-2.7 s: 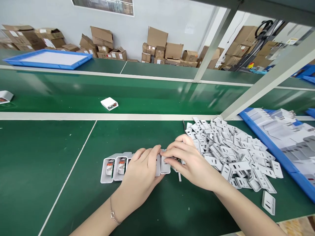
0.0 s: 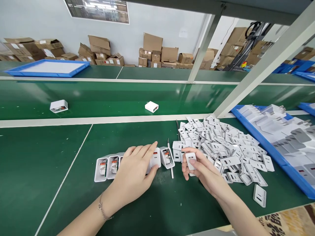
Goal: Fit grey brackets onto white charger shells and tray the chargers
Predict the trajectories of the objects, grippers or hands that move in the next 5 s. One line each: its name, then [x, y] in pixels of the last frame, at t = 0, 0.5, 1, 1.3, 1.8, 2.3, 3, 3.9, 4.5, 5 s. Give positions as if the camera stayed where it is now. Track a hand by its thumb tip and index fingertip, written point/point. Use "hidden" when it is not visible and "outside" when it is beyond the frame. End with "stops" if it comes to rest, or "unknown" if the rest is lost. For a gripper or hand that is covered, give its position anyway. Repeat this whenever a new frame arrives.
white charger shell: [59, 106] [59, 106] [59, 106] [59, 106] [59, 106] [59, 106] [59, 106] [132, 103] [141, 104] [85, 175]
white charger shell: [152, 107] [152, 107] [160, 105] [147, 127] stops
grey slotted bracket: [191, 161] [181, 145] [178, 149] [176, 151] [173, 155] [166, 157] stops
grey slotted bracket: hidden hidden hidden hidden hidden hidden hidden [184, 142] [180, 141] [145, 154]
left hand: [154, 160]/[158, 142] [154, 159]/[158, 142] [159, 162]/[157, 142] [154, 161]/[157, 146] [164, 165]/[164, 144] [162, 162]/[163, 144] [163, 160]/[161, 145] [127, 111]/[139, 110] [141, 106]/[145, 103] [82, 175]/[88, 160]
right hand: [192, 155]/[182, 150] [174, 140]/[172, 140] [155, 109]/[160, 105] [145, 130]/[146, 120] [168, 152]/[164, 150] [168, 154]/[164, 152] [166, 158]/[162, 148] [185, 145]/[181, 142] [186, 142]/[181, 141] [148, 151]/[143, 150]

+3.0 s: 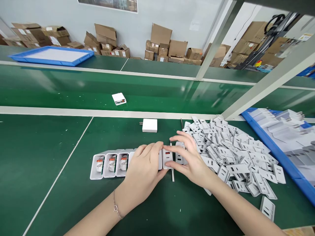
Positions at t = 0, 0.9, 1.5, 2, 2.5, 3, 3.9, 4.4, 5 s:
white charger shell: [119, 99] [135, 97] [145, 100] [73, 172] [73, 174] [73, 172] [81, 169] [79, 171] [77, 169]
grey slotted bracket: hidden [189, 144] [185, 144] [146, 157] [67, 176] [74, 172] [85, 168] stops
grey slotted bracket: hidden hidden hidden hidden hidden hidden hidden [174, 144] [98, 165]
left hand: [164, 162]/[164, 146] [129, 106]/[142, 106] [144, 101]/[149, 98] [77, 171]/[84, 156] [88, 179]/[90, 155] [87, 177]/[91, 155] [93, 177]/[91, 147] [97, 177]/[94, 149] [98, 178]/[94, 148]
right hand: [168, 161]/[164, 149] [190, 148]/[185, 144] [191, 145]/[186, 143] [149, 154]/[144, 152] [72, 172]/[63, 170] [77, 170]/[75, 163] [184, 169]/[182, 178] [175, 143]/[176, 142] [101, 155]/[91, 161]

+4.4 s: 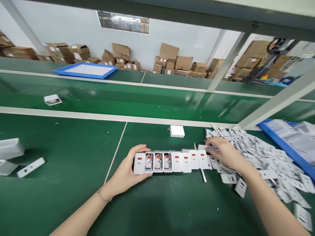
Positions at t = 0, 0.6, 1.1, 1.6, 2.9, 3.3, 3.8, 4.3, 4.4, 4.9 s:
white charger shell: [140, 163] [137, 160] [137, 160] [137, 161] hidden hidden hidden hidden [140, 156] [140, 156]
grey slotted bracket: [204, 147] [161, 155] [146, 159] [146, 160] [153, 162] stops
grey slotted bracket: hidden hidden hidden hidden [206, 157] [160, 166] [153, 164] stops
grey slotted bracket: hidden hidden hidden hidden hidden hidden hidden [214, 160] [214, 157] [169, 163]
left hand: [149, 170]/[146, 147] [149, 171]/[146, 146] [151, 171]/[147, 146] [150, 171]/[146, 146] [161, 166]/[162, 148] [158, 166]/[159, 146] [158, 166]/[156, 145] [171, 169]/[169, 150] [172, 168]/[171, 151] [169, 168]/[170, 147]
right hand: [206, 146]/[205, 146] [166, 149]/[162, 153] [152, 162]/[143, 159] [150, 164]/[146, 152] [209, 152]/[203, 144] [161, 161]/[153, 155] [156, 167]/[151, 153] [219, 162]/[212, 157] [219, 160]/[213, 158] [174, 160]/[163, 157]

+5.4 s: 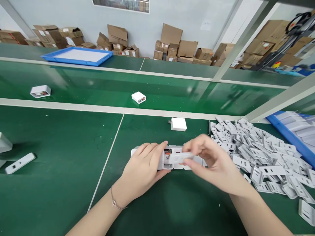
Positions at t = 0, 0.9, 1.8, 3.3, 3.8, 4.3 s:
white charger shell: [133, 152] [133, 152] [133, 152] [139, 161] hidden hidden
white charger shell: [148, 160] [148, 160] [148, 160] [148, 159] [305, 155] hidden
white charger shell: [152, 159] [152, 159] [152, 159] [159, 158] [309, 155] hidden
white charger shell: [168, 158] [168, 158] [168, 158] [170, 158] outside hidden
white charger with grey faceplate: [184, 157] [184, 157] [184, 157] [186, 156] [302, 228] outside
white charger shell: [194, 154] [194, 154] [194, 154] [197, 157] outside hidden
white charger shell: [202, 154] [202, 154] [202, 154] [206, 157] outside hidden
grey slotted bracket: [193, 155] [193, 155] [193, 155] [196, 157] outside outside
grey slotted bracket: [202, 154] [202, 154] [202, 154] [206, 157] outside hidden
grey slotted bracket: hidden hidden [136, 160] [137, 159] [294, 154] hidden
grey slotted bracket: [150, 162] [150, 162] [150, 162] [150, 160] outside hidden
grey slotted bracket: [152, 159] [152, 159] [152, 159] [156, 157] [246, 150] hidden
grey slotted bracket: [181, 157] [168, 161] [168, 158] [170, 158] outside hidden
left hand: [169, 164]/[167, 144] [169, 164]/[167, 143] [138, 170]/[138, 141] [138, 165]/[142, 147] unknown
right hand: [185, 157]/[189, 153] [168, 160]/[157, 154] [203, 168]/[203, 139] [201, 163]/[200, 147] unknown

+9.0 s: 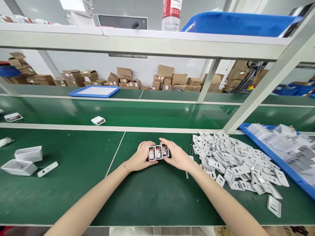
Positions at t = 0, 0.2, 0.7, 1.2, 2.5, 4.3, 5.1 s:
white charger shell: [98, 121] [98, 121] [110, 121] [128, 151] [142, 158] [145, 156] [143, 156]
grey slotted bracket: hidden hidden hidden hidden hidden [226, 157] [186, 157]
left hand: [158, 161]/[157, 146] [156, 163]/[155, 149] [115, 121]/[118, 116] [125, 146]/[132, 137] [142, 161]/[143, 147] [140, 160]/[145, 151] [140, 147]/[146, 149]
right hand: [166, 157]/[159, 139] [161, 159]/[154, 142] [203, 168]/[204, 150] unknown

